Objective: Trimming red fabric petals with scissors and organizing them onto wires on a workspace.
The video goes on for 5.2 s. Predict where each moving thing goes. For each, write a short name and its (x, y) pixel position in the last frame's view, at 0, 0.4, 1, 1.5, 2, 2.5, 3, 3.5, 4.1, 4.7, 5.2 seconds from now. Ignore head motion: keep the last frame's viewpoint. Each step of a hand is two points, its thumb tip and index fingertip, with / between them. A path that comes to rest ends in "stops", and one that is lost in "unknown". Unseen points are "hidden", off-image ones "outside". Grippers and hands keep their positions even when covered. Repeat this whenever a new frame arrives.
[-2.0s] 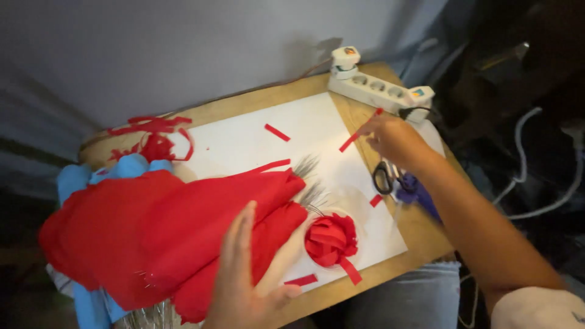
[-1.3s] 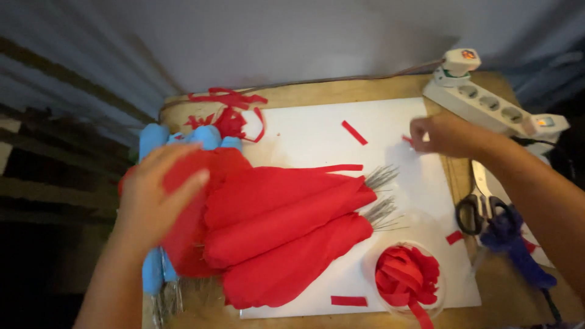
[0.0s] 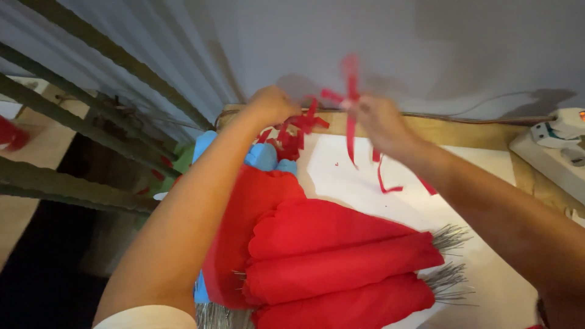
red fabric strip: (352, 102) (505, 83) (467, 198) (545, 157) outside outside outside hidden hidden hidden hidden
long red fabric strip: (382, 178) (451, 148) (477, 208) (525, 229) (557, 292) outside hidden hidden hidden hidden hidden
bunch of long red fabric strips: (306, 120) (315, 118) (332, 114) (346, 133) (419, 142) outside outside hidden hidden hidden hidden
left hand: (299, 113)/(288, 117) (286, 111)/(300, 109) (329, 112)/(327, 106) (336, 131)/(331, 132) (416, 136)/(409, 122) outside outside outside outside outside outside
right hand: (344, 115)/(351, 125) (479, 106)/(490, 96) (427, 191)/(431, 180) (521, 173)/(528, 163) outside outside outside outside outside outside outside

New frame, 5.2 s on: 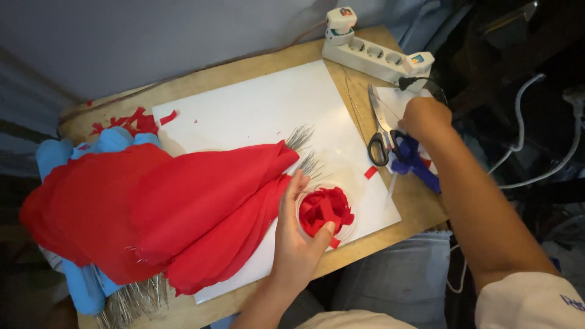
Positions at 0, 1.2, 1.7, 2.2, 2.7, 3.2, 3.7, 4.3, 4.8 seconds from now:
bunch of thin wires: (398, 114) (348, 89) (346, 91) (364, 52) (340, 81) (355, 70) (350, 80) (365, 67) (427, 207)
left hand: (334, 224)/(300, 173) (314, 230)/(289, 177) (310, 229)/(285, 177) (300, 237)/(273, 181) (317, 121)/(294, 77) (338, 98)/(342, 92) (315, 138)/(318, 127) (335, 134)/(338, 126) (268, 268)/(252, 153)
right hand: (399, 124)/(411, 121) (353, 103)/(361, 100) (348, 103)/(357, 101) (363, 48)/(359, 52) (351, 10)/(359, 52) outside/(378, 40) (333, 69)/(341, 101) (392, 41)/(361, 83) (451, 188)/(427, 200)

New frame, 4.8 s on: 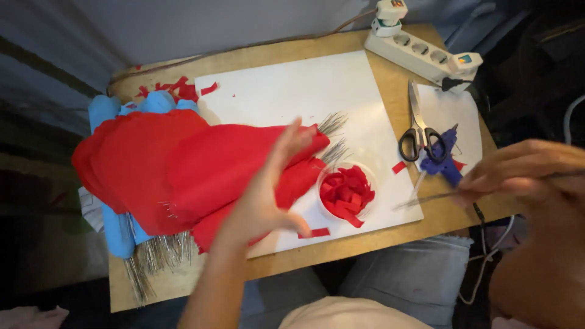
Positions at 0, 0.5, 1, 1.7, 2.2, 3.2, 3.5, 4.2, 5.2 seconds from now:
clear plastic cup of red scraps: (346, 191) (346, 199) (346, 199) (362, 201) (362, 193) (374, 76) (364, 33) (349, 50) (349, 50)
bunch of thin wires: (475, 190) (400, 197) (391, 198) (402, 194) (405, 193) (402, 31) outside hidden hidden
pile of small red fabric scraps: (178, 90) (178, 90) (178, 90) (178, 90) (178, 90) (178, 90) (178, 90) (178, 90) (171, 107)
left hand: (312, 225)/(303, 122) (349, 210)/(323, 152) (335, 210)/(325, 154) (358, 209)/(345, 163) (367, 211)/(344, 162) (300, 179)/(249, 127) (213, 166)/(165, 125) (153, 106)/(133, 78) (173, 113)/(162, 112)
right hand: (506, 172)/(474, 186) (372, 214)/(366, 212) (361, 210)/(363, 211) (381, 219)/(376, 202) (365, 242)/(356, 194) (367, 90)/(383, 57) (353, 42)/(373, 12) (327, 52)/(336, 33) (164, 105)/(155, 96)

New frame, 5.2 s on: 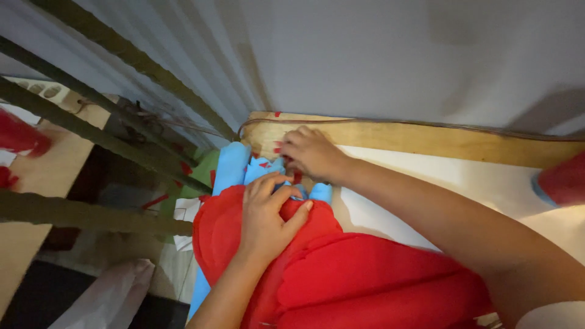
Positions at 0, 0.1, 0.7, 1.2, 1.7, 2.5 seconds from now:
pile of small red fabric scraps: (292, 163) (297, 164) (321, 151) (317, 153) (362, 137) (360, 153)
left hand: (310, 205)/(299, 200) (310, 205)/(300, 199) (258, 167)/(262, 160) (258, 150)/(260, 148) (266, 144)/(267, 142) (242, 161)/(241, 157)
right hand: (289, 165)/(284, 153) (291, 156)/(293, 151) (325, 142)/(319, 137) (317, 155)/(314, 156) (355, 133)/(352, 126) (355, 143)/(363, 160)

